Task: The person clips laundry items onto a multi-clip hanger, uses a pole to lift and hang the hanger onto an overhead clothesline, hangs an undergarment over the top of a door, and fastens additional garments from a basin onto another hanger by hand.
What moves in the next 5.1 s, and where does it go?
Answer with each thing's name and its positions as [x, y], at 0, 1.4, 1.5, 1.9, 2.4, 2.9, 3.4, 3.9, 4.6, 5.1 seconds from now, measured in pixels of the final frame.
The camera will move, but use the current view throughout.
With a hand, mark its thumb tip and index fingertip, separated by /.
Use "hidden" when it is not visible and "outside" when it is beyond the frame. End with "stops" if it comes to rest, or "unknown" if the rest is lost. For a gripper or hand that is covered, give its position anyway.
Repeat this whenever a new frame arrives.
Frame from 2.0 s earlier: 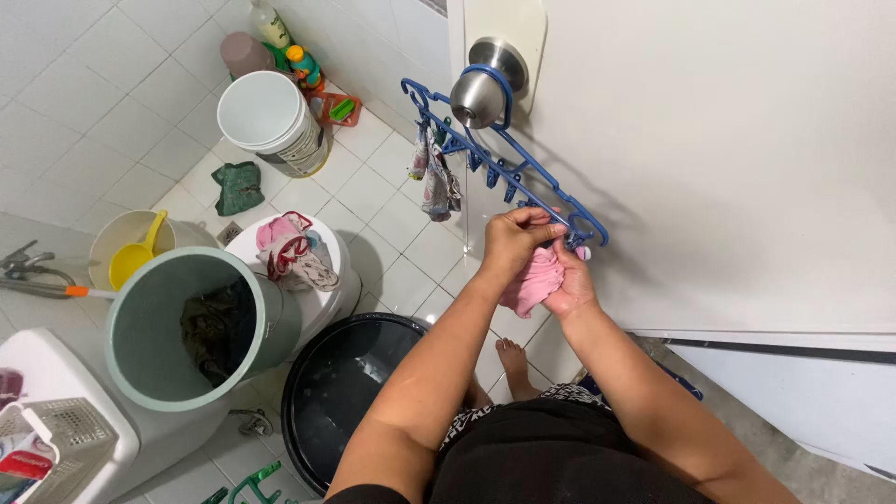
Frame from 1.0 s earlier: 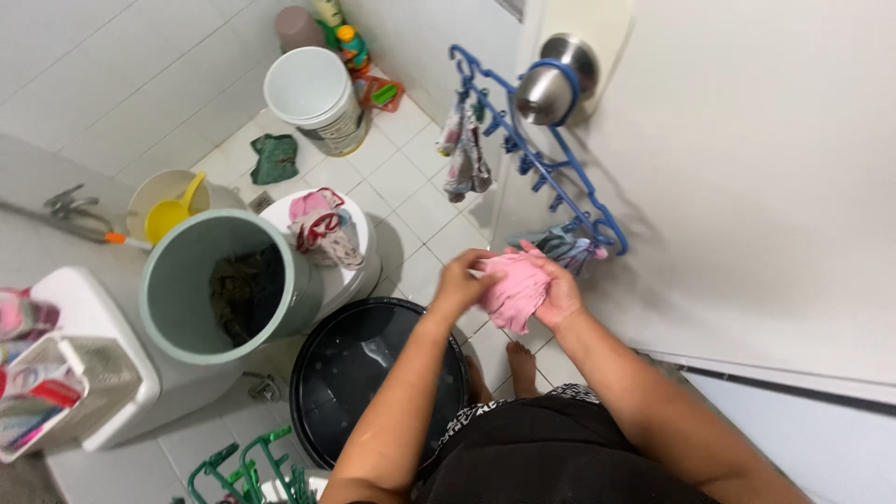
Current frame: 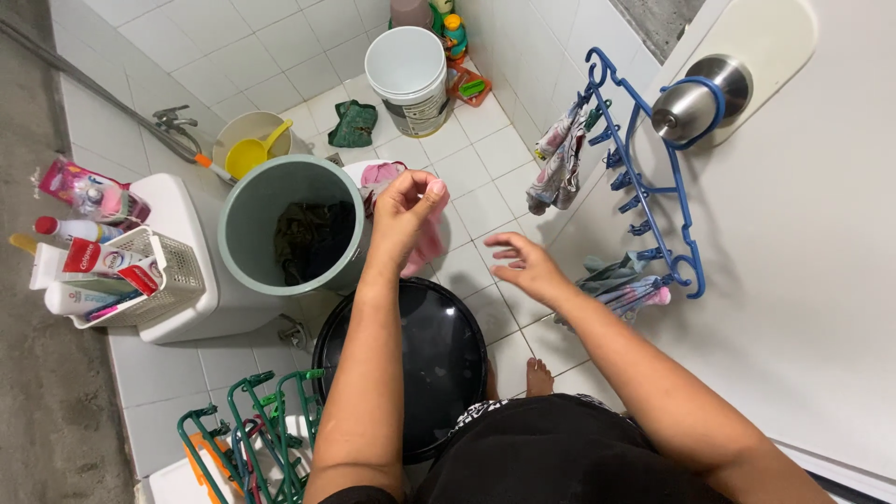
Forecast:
pink underwear: [426, 235] [470, 207] [471, 207] [511, 264] [560, 295] [561, 279] [584, 283] [605, 247] [613, 258] [613, 258]
left hand: [440, 187]/[438, 188] [442, 192]/[424, 158] [435, 188]/[421, 162] [474, 223]/[461, 213] [628, 232]/[636, 211] [641, 239]/[653, 222] [644, 237]/[644, 227] [618, 253]/[623, 226] [437, 260]/[431, 254] [409, 217]/[402, 209]
right hand: [493, 271]/[490, 245] [514, 246]/[506, 242] [530, 237]/[524, 230] [525, 241]/[532, 226] [591, 268]/[584, 258] [613, 265]/[615, 260] [634, 259]/[632, 256] [622, 269]/[629, 255] [477, 245]/[476, 237] [440, 215]/[437, 213]

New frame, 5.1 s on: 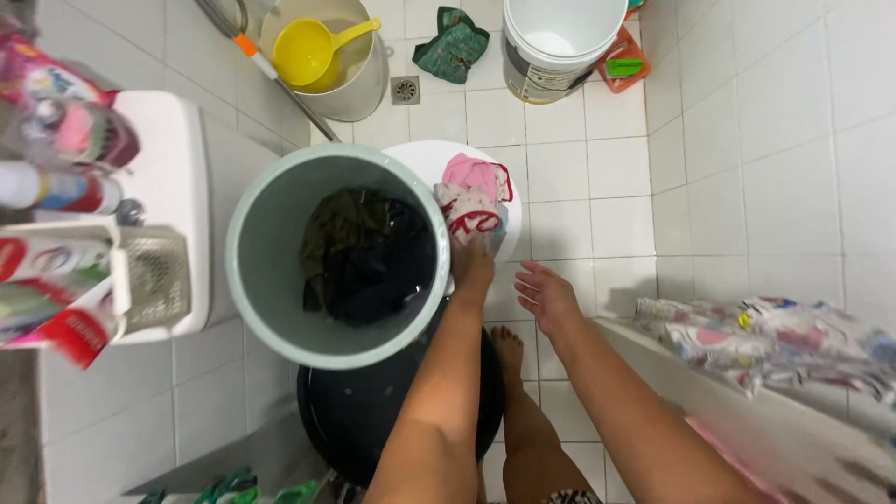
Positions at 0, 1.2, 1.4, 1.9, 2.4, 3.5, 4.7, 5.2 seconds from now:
white underwear with red trim: [472, 221] [547, 257] [555, 265] [542, 281] [577, 412] outside outside outside
pale gray patterned underwear: [466, 236] [466, 236] [452, 212] [458, 225] [465, 282] stops
bright pink garment: [475, 176] [475, 176] [461, 174] [450, 188] stops
left hand: [485, 247]/[480, 232] [505, 219]/[500, 210] [478, 198]/[466, 191] [475, 209]/[474, 194] [552, 378]/[551, 338] outside outside/[645, 432] [629, 443]/[624, 425]
right hand: [528, 276]/[523, 264] [566, 267]/[555, 262] [562, 270]/[552, 268] [553, 270]/[541, 256] [573, 334]/[564, 328] outside [719, 434]/[667, 406] [720, 473]/[660, 430]

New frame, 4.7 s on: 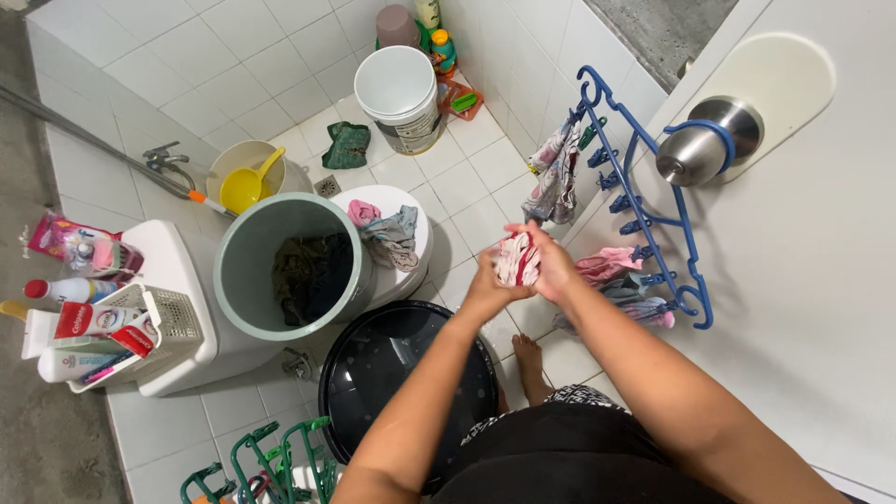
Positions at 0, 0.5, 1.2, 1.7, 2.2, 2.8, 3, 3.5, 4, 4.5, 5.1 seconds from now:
white underwear with red trim: [517, 260] [509, 270] [501, 289] [467, 259] [443, 242] [442, 240] [438, 236] [440, 250] [451, 236] [475, 260] [479, 230]
white underwear with red trim: hidden [521, 291] [533, 288] [536, 299] [512, 311] [508, 298] [510, 287] [520, 293] [504, 286] [507, 289] [518, 303]
left hand: [533, 287]/[503, 249] [485, 250]/[481, 245] [498, 289]/[492, 283] [434, 247]/[421, 239] [426, 239]/[431, 203] [429, 229]/[409, 190] [417, 227]/[383, 191] [400, 223]/[374, 198] [430, 223]/[440, 209] [465, 242]/[476, 215] [466, 263]/[471, 191]
right hand: [534, 221]/[507, 228] [530, 232]/[503, 237] [527, 248]/[520, 244] [526, 258]/[520, 261] [494, 282]/[483, 258] [476, 261]/[474, 255] [486, 250]/[483, 242] [490, 261]/[487, 253] [485, 247]/[481, 230] [479, 246]/[478, 246] [484, 279]/[480, 266]

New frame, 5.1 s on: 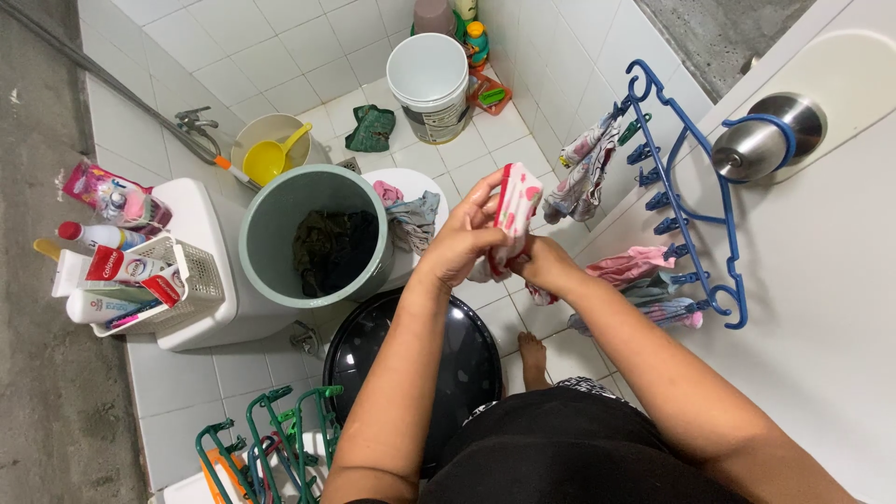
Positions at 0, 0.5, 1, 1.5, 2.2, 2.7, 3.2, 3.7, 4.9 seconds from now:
white underwear with red trim: [512, 213] [487, 245] [490, 240] [532, 233] [586, 193] [581, 183] [576, 186] [604, 184] [604, 184]
white underwear with red trim: [540, 291] [540, 272] [560, 284] [552, 272] [576, 236] [587, 215] [590, 214] [576, 217] [494, 240]
left hand: [501, 241]/[511, 171] [466, 232]/[463, 215] [481, 221]/[488, 209] [520, 202]/[519, 189] [630, 129]/[635, 124] [611, 146]/[613, 142] [612, 151]/[613, 144] [569, 220]/[568, 206] [498, 234]/[488, 208]
right hand: [508, 265]/[506, 252] [519, 216]/[514, 223] [540, 242]/[535, 231] [549, 227]/[549, 223] [594, 200]/[587, 201] [608, 183]/[597, 183] [613, 183]/[601, 180] [609, 214]/[594, 198] [507, 246]/[505, 221]

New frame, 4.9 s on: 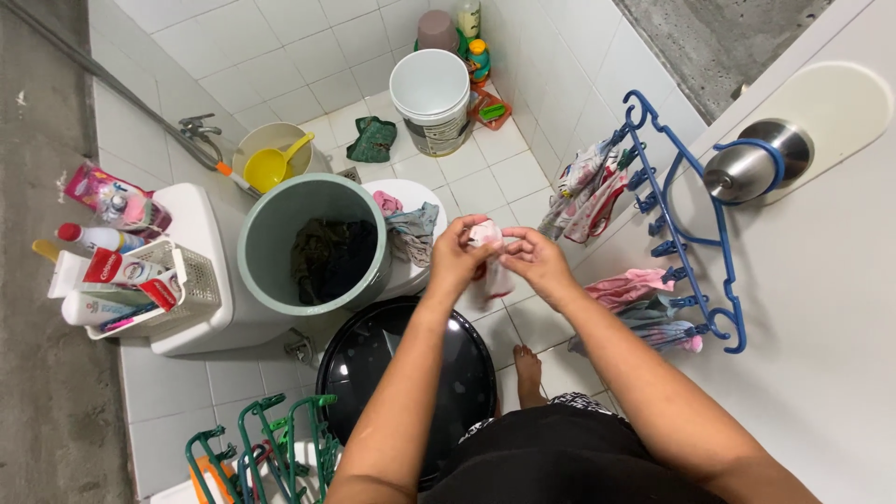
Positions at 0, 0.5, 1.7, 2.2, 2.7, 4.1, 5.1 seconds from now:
white underwear with red trim: [490, 252] [490, 265] [530, 302] [514, 262] [536, 247] [587, 236] [607, 231]
left hand: [494, 247]/[485, 221] [459, 247]/[459, 231] [468, 270]/[510, 276] [475, 231]/[522, 232] [506, 230]/[509, 240] [629, 188]/[630, 183] [524, 230]/[523, 223]
right hand: [503, 258]/[501, 234] [518, 268]/[530, 239] [559, 227]/[541, 236] [524, 237]/[519, 240] [548, 233]/[545, 230] [621, 219]/[618, 218] [579, 264]/[580, 263]

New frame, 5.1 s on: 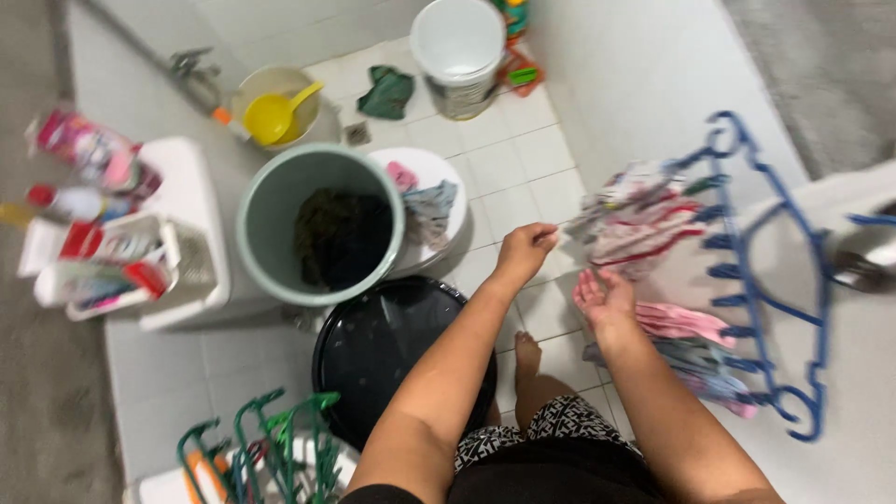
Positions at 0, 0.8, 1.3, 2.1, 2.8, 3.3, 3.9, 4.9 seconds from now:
light blue underwear with teal trim: [430, 203] [425, 197] [456, 176] [494, 210] [469, 228] [505, 305] [566, 340] [567, 297]
pale gray patterned underwear: [427, 232] [427, 232] [427, 232] [421, 215] [451, 248] [513, 338] hidden [586, 299]
left hand: [555, 237]/[554, 228] [451, 226]/[440, 212] [480, 208]/[473, 195] [432, 220]/[422, 221] [431, 233]/[439, 234] [520, 316]/[531, 318] [572, 347]/[565, 350] [587, 307]/[574, 278]
right hand: [603, 272]/[603, 271] [484, 229]/[479, 227] [483, 204]/[478, 194] [504, 215]/[502, 218] [479, 250]/[474, 234] [512, 292]/[510, 278] [563, 267]/[558, 299] [600, 263]/[596, 254]

